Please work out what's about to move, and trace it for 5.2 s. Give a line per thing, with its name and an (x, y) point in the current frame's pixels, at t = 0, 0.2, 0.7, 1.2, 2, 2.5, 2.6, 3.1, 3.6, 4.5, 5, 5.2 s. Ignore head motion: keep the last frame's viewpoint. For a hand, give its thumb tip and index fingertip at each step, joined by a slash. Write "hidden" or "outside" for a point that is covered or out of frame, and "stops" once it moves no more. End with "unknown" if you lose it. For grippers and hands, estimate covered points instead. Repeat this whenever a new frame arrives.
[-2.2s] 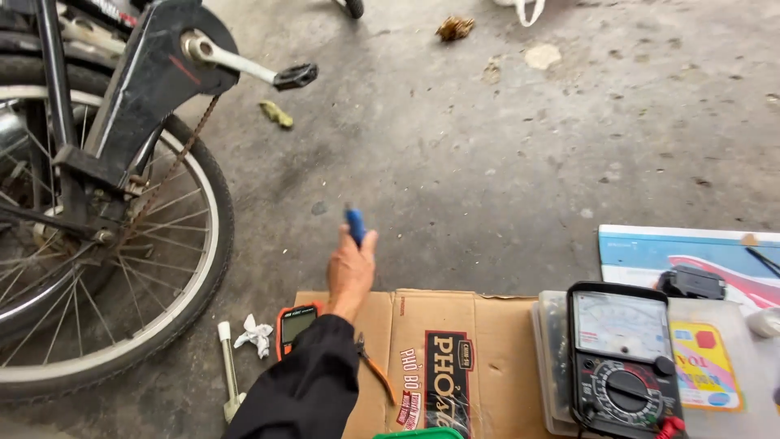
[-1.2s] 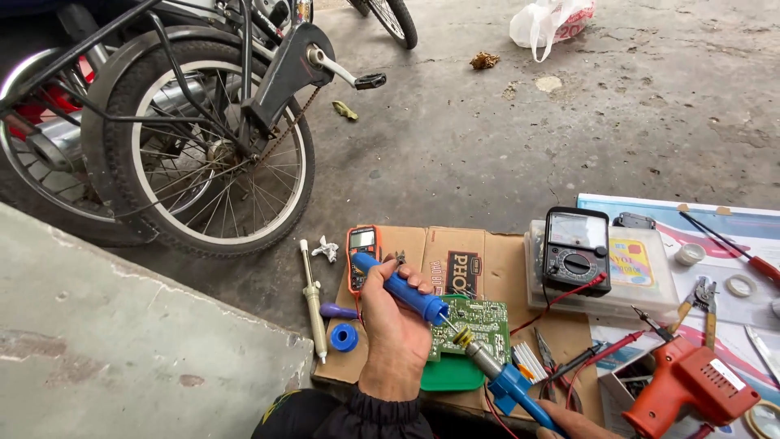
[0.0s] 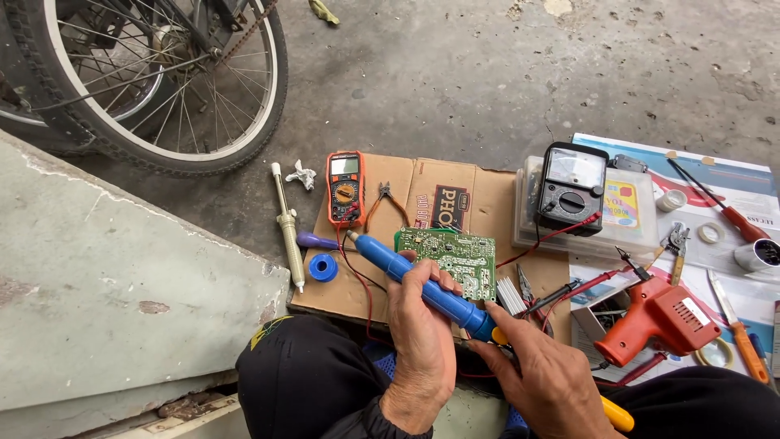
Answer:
blue desoldering pump barrel: (417, 279) (416, 280) (418, 272) (404, 286) (401, 319) (422, 313) (409, 303) (414, 295) (416, 294) (429, 316) (366, 273) (360, 272)
blue pump plunger with yellow cap: (491, 332) (489, 332) (485, 331) (473, 341) (483, 380) (480, 369) (482, 396) (479, 398) (483, 394) (483, 367) (439, 329) (437, 335)
left hand: (423, 264)/(413, 256) (423, 264)/(415, 257) (440, 274)/(436, 264) (407, 233)/(396, 275) (361, 266)/(385, 292) (384, 255)/(407, 285) (365, 251)/(400, 274) (365, 249)/(408, 265) (368, 248)/(411, 262) (392, 269)/(413, 287) (348, 244)/(358, 241) (389, 263)/(388, 245)
right hand: (477, 347)/(493, 305) (475, 345)/(489, 305) (474, 347)/(471, 319) (462, 354)/(454, 325) (527, 336)/(468, 335) (482, 316)/(450, 331) (482, 331)/(446, 335) (456, 336)/(436, 334) (454, 337)/(437, 334) (483, 314)/(449, 324) (509, 356)/(506, 322) (493, 327)/(488, 307)

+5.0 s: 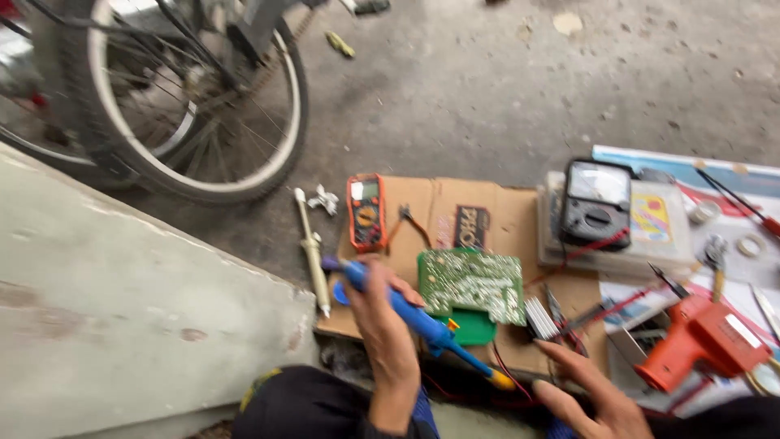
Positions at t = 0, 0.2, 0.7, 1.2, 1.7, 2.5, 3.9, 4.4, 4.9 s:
blue desoldering pump barrel: (392, 301) (389, 302) (389, 297) (393, 271) (400, 279) (363, 274) (370, 251) (383, 281) (397, 313)
blue pump plunger with yellow cap: (469, 357) (468, 364) (464, 381) (460, 401) (463, 409) (398, 401) hidden hidden (461, 343)
left hand: (374, 272)/(383, 268) (418, 293)/(416, 275) (423, 288)/(403, 245) (353, 208)/(360, 204) (365, 217)/(375, 210) (328, 213)/(338, 198) (355, 221)/(383, 222) unknown
right hand: (543, 384)/(537, 349) (524, 354)/(518, 333) (468, 315)/(456, 294) (515, 333)/(463, 348) (439, 318)/(414, 329) (402, 301)/(371, 329) unknown

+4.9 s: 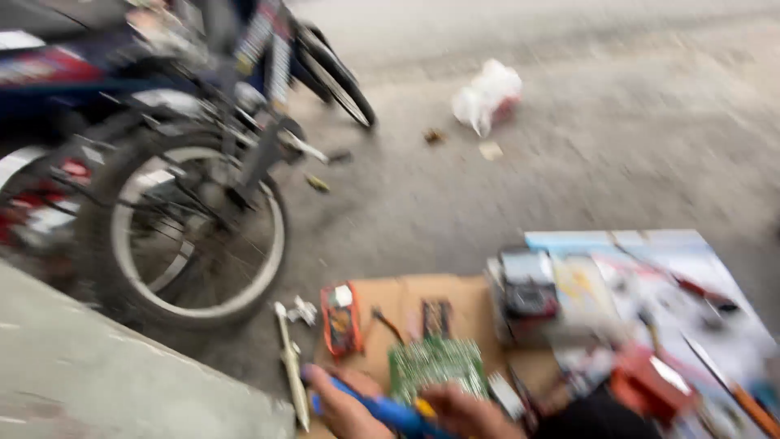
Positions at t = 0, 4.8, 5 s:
blue desoldering pump barrel: (372, 407) hidden (335, 375)
blue pump plunger with yellow cap: (433, 429) hidden (241, 334)
red-orange soldering gun: (652, 384) (725, 416) outside

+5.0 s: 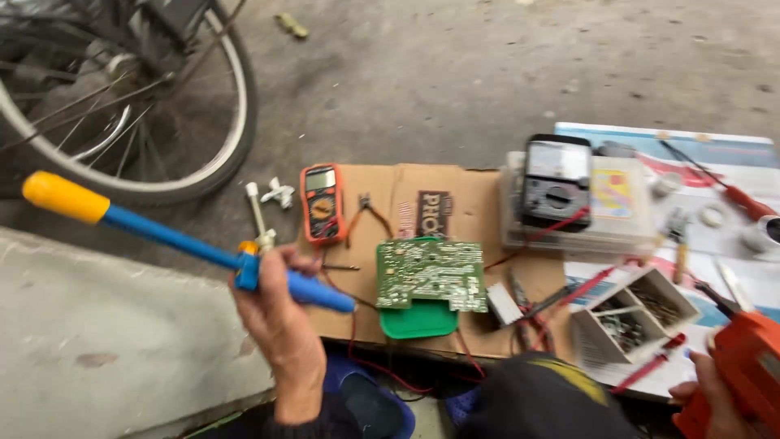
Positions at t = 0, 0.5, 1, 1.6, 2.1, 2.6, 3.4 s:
blue desoldering pump barrel: (302, 288) (314, 269) (326, 297) (323, 277) stops
blue pump plunger with yellow cap: (158, 233) (207, 223) (263, 227) (235, 216) (217, 240) (201, 251) (199, 266)
red-orange soldering gun: (746, 372) (587, 322) (548, 302) (539, 308) (538, 315) (537, 315) (527, 316)
left hand: (269, 257)/(285, 258) (270, 247)/(296, 248) (319, 259)/(315, 253) (266, 253)/(296, 229) (260, 267)/(294, 243) (246, 265)/(281, 241) (288, 252)/(295, 266)
right hand: (692, 349)/(683, 363) (532, 333)/(526, 334) (497, 319)/(500, 319) (486, 325)/(495, 337) (488, 334)/(495, 336) (485, 333)/(494, 347) (480, 329)/(489, 342)

